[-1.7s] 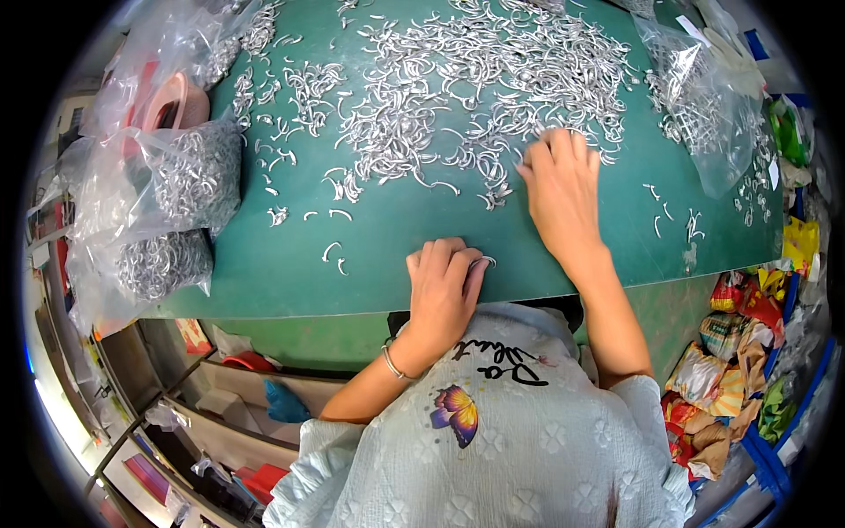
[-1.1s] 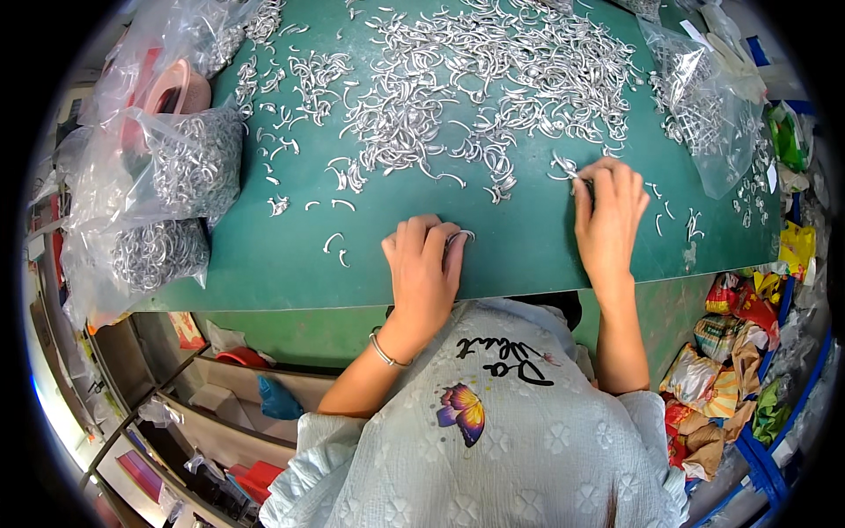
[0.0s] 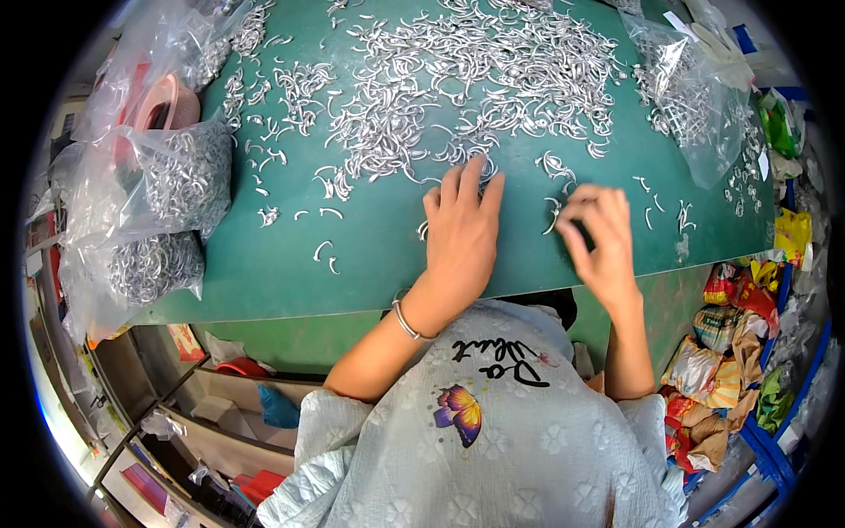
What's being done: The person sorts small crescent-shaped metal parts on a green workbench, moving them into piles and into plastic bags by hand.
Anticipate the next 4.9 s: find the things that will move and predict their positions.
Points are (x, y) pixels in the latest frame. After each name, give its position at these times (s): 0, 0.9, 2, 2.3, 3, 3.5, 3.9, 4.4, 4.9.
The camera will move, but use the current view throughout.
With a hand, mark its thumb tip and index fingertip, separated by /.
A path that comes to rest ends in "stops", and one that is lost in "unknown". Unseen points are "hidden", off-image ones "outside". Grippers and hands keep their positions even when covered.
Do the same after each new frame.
small bunch of curved silver metal parts: (422, 231) hidden (478, 231) (453, 233) (447, 232) (432, 238) (420, 244) (430, 254) (437, 249)
left hand: (487, 206)/(499, 177) (476, 234)/(486, 210) (470, 243)/(472, 230) (462, 246)/(449, 220) (442, 247)/(445, 231) (420, 286)/(449, 246) (428, 264)/(432, 245) (423, 267)/(429, 245) (427, 257)/(433, 240)
right hand: (559, 226)/(568, 216) (515, 251)/(515, 237) (580, 202)/(586, 193) (562, 208)/(569, 200) (474, 182)/(470, 159) (571, 153)/(576, 134) (519, 161)/(525, 142) (626, 202)/(631, 205) (520, 139)/(527, 127)

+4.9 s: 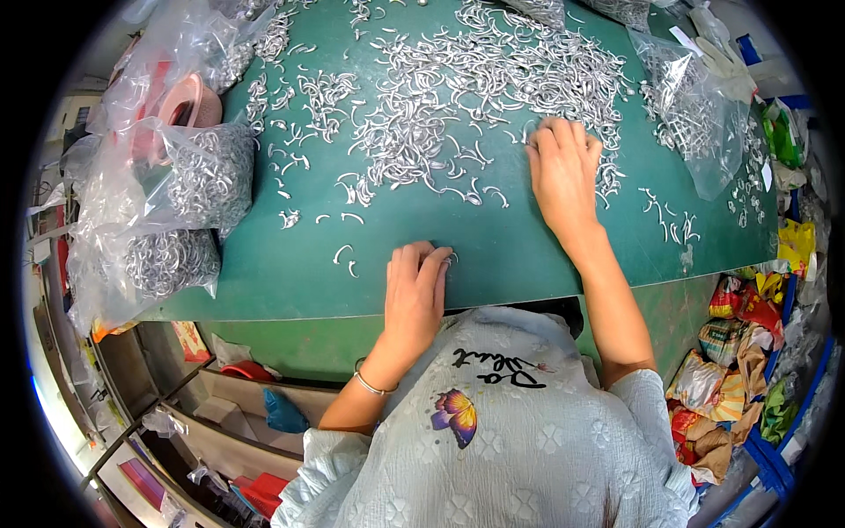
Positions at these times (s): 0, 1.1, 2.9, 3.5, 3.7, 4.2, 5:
small bunch of curved silver metal parts: (450, 259) (446, 255) (454, 257) (447, 257) (451, 256) (451, 254) (439, 244)
left hand: (441, 266)/(447, 249) (442, 264)/(444, 251) (450, 266)/(452, 251) (444, 268)/(446, 253) (446, 266)/(448, 251) (445, 263)/(447, 247) (440, 256)/(434, 236)
right hand: (528, 154)/(535, 141) (627, 226)/(619, 214) (474, 143)/(471, 126) (514, 147)/(509, 135) (550, 161)/(539, 147) (604, 186)/(611, 172) (472, 251)/(473, 240)

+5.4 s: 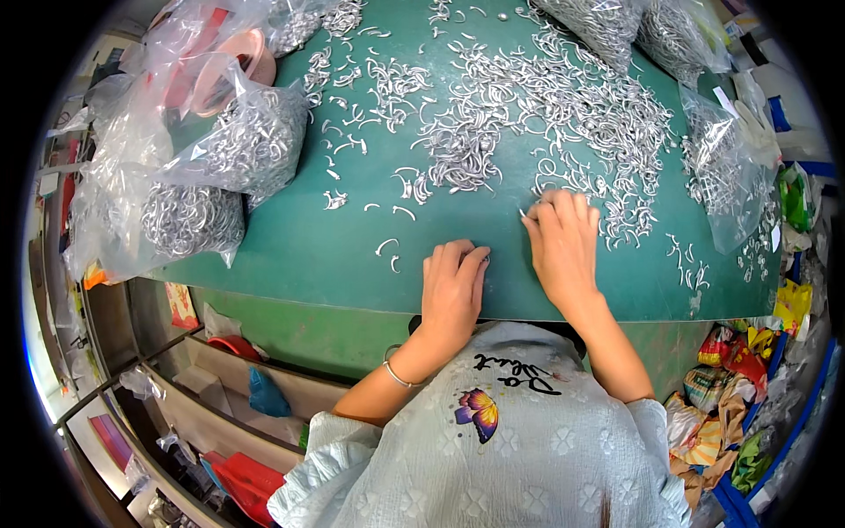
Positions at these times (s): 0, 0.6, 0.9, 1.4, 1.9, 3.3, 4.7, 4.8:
small bunch of curved silver metal parts: (485, 259) (445, 252) (427, 248) (406, 250) (392, 254) (426, 259) (386, 260) (386, 260)
left hand: (484, 267)/(486, 248) (445, 258)/(445, 237) (428, 247)/(424, 222) (404, 252)/(404, 234) (426, 270)/(386, 234) (440, 265)/(423, 239) (486, 207)/(493, 165) (509, 202)/(517, 161)
right hand: (527, 221)/(535, 215) (620, 234)/(638, 210) (468, 198)/(455, 164) (535, 176)/(536, 164) (448, 258)/(452, 244) (611, 241)/(611, 233) (692, 235)/(695, 238) (732, 263)/(730, 267)

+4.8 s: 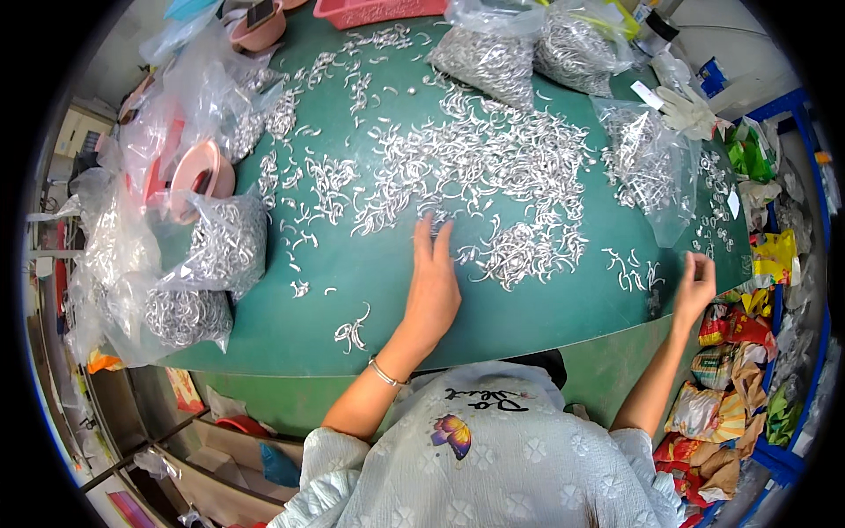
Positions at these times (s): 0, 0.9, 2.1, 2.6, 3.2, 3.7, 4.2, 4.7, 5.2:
few small silver metal parts: hidden hidden hidden hidden (485, 313) (511, 323) (493, 314) (517, 312) (540, 310)
left hand: (449, 260)/(448, 223) (460, 214)/(463, 193) (455, 310)/(456, 284) (457, 292)/(457, 280) (477, 316)/(482, 303) (503, 330)/(508, 316) (487, 320)/(489, 309) (537, 284)/(541, 273) (535, 312)/(541, 294)
right hand: (687, 252)/(688, 257) (501, 228)/(498, 218) (512, 269)/(514, 261) (512, 268)/(516, 259) (573, 275)/(580, 263) (556, 291)/(561, 279) (530, 307)/(532, 287) (549, 298)/(556, 289) (559, 295)/(567, 292)

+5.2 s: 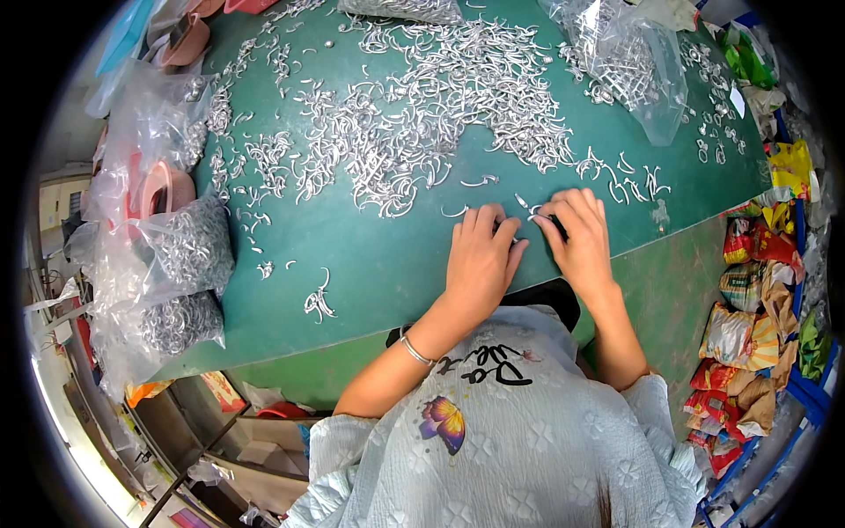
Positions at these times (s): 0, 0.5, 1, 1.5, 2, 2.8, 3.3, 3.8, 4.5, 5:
few small silver metal parts: (514, 240) (455, 257) (399, 274) (350, 289) stops
handful of curved silver metal parts: hidden hidden hidden hidden hidden (470, 169) (437, 168) (369, 144) hidden hidden
left hand: (515, 243)/(516, 220) (451, 266)/(454, 252) (371, 282)/(365, 267) (434, 282)/(432, 263) (510, 227)/(511, 181) (461, 169)/(470, 154) (455, 200)/(458, 176) (375, 141)/(367, 121) (425, 256)/(420, 231) (456, 242)/(453, 213)
right hand: (541, 218)/(548, 213) (517, 227)/(513, 211) (503, 195)/(502, 178) (558, 219)/(562, 219) (613, 182)/(621, 170) (515, 181)/(512, 163) (523, 169)/(521, 155) (487, 198)/(486, 185) (492, 209)/(490, 201) (506, 194)/(497, 176)

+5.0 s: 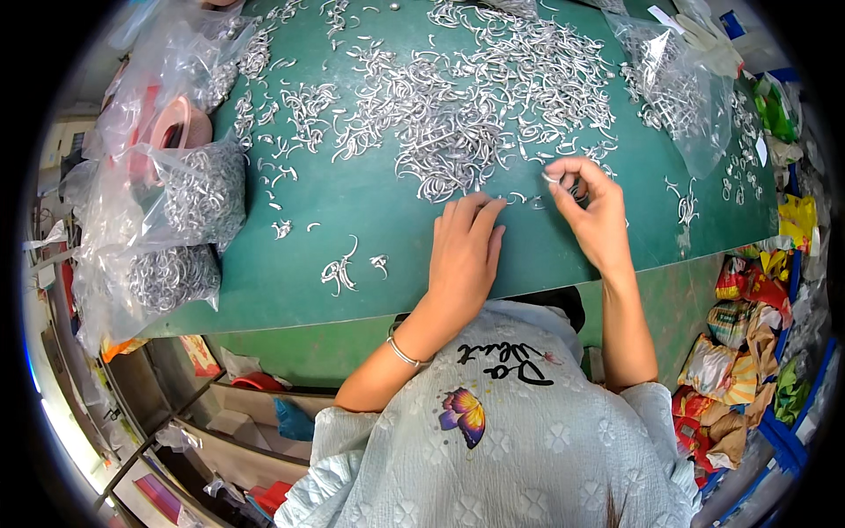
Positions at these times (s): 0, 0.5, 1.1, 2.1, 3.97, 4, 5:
left hand: (496, 233)/(501, 203) (513, 238)/(522, 211) (524, 251)/(526, 238) (460, 252)/(458, 241) (531, 255)/(531, 231) (534, 256)/(534, 230) (529, 262)/(535, 236)
right hand: (553, 195)/(549, 176) (553, 227)/(550, 211) (557, 229)/(564, 225) (563, 219)/(568, 208) (575, 238)/(581, 217) (574, 234)/(579, 215) (563, 244)/(566, 232)

